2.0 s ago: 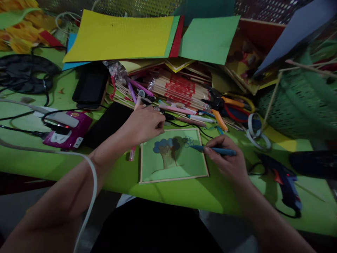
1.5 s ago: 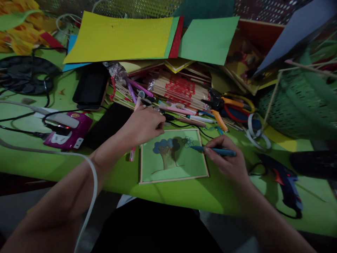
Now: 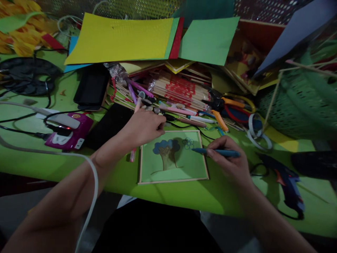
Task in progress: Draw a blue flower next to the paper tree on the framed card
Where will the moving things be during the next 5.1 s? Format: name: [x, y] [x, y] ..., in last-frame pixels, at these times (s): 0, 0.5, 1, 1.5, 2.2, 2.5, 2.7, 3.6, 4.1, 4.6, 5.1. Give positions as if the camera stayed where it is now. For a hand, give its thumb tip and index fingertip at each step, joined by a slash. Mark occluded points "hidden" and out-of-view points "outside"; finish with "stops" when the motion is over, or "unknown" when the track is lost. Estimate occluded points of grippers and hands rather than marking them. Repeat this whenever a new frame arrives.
blue marker pen: [216, 152] [217, 153] [217, 154] [218, 155] [219, 158] [218, 157] [221, 159] [219, 159] [222, 160] [220, 160] [216, 151]
right hand: [206, 149]/[211, 151] [208, 150]/[212, 152] [207, 151]/[212, 153] [208, 152]/[213, 155] [209, 155]/[214, 158] [209, 156]/[214, 158] [210, 157]/[216, 159] [210, 157]/[216, 160] [211, 157]/[217, 161] [211, 158]/[217, 161] [208, 148]/[213, 150]

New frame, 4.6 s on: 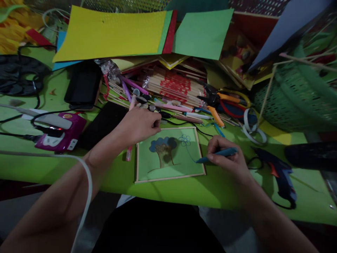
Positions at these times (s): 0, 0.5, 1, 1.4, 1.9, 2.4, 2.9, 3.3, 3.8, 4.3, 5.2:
blue marker pen: [216, 155] [212, 147] [209, 147] [210, 149] [211, 151] [213, 154] [215, 155] [213, 153] [218, 155] [216, 155] [221, 144]
right hand: [207, 155]/[213, 157] [203, 145]/[209, 146] [201, 145]/[206, 146] [202, 147]/[206, 148] [202, 149]/[208, 151] [204, 152]/[210, 154] [206, 153]/[211, 156] [204, 151]/[209, 153] [208, 154]/[213, 156] [207, 154]/[212, 156] [213, 143]/[214, 140]

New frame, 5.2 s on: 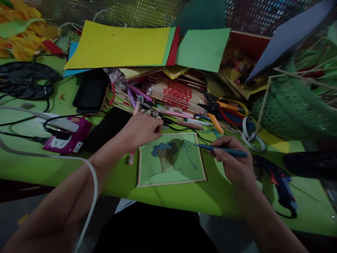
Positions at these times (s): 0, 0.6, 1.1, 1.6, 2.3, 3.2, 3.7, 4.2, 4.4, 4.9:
blue marker pen: [221, 150] [219, 148] [222, 152] [214, 163] [215, 165] [215, 166] [215, 167] [213, 166] [211, 164] [206, 163]
left hand: [158, 132]/[155, 133] [150, 131]/[149, 131] [153, 135]/[150, 134] stops
right hand: [214, 149]/[215, 146] [213, 146]/[212, 142] [214, 151]/[214, 149] [205, 162]/[208, 159] [206, 164]/[210, 165] [205, 164]/[208, 165] [205, 165]/[208, 165] [203, 165]/[206, 165] [201, 164]/[205, 164] [197, 163]/[200, 162]

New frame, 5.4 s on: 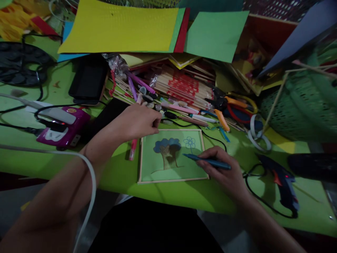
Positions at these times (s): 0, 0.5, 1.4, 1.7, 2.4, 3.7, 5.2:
blue marker pen: [207, 161] [209, 162] [214, 164] [217, 164] [221, 165] stops
right hand: [198, 161]/[202, 160] [200, 161]/[204, 162] [204, 160]/[210, 164] [207, 161]/[213, 165] [210, 160]/[216, 165] stops

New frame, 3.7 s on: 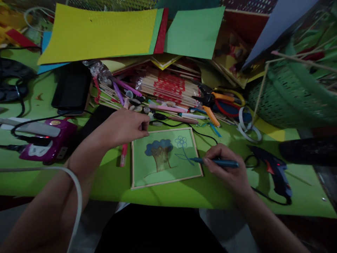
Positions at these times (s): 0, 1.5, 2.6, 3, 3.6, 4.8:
right hand: [203, 159]/[208, 163] [202, 159]/[208, 163] [202, 157]/[207, 161] [203, 155]/[207, 159] [204, 151]/[209, 156] [205, 152]/[209, 159]

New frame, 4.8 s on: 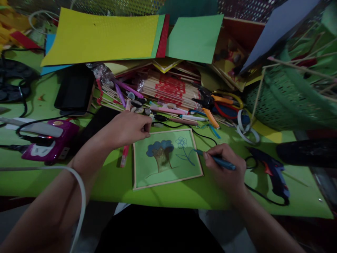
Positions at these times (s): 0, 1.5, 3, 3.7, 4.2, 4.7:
blue marker pen: [215, 160] [216, 165] [216, 168] [220, 166] [237, 150] [235, 142]
right hand: [205, 153]/[209, 160] [206, 159]/[211, 166] [205, 162]/[210, 167] [209, 161]/[213, 164] [228, 144]/[229, 145] [230, 138]/[225, 135]

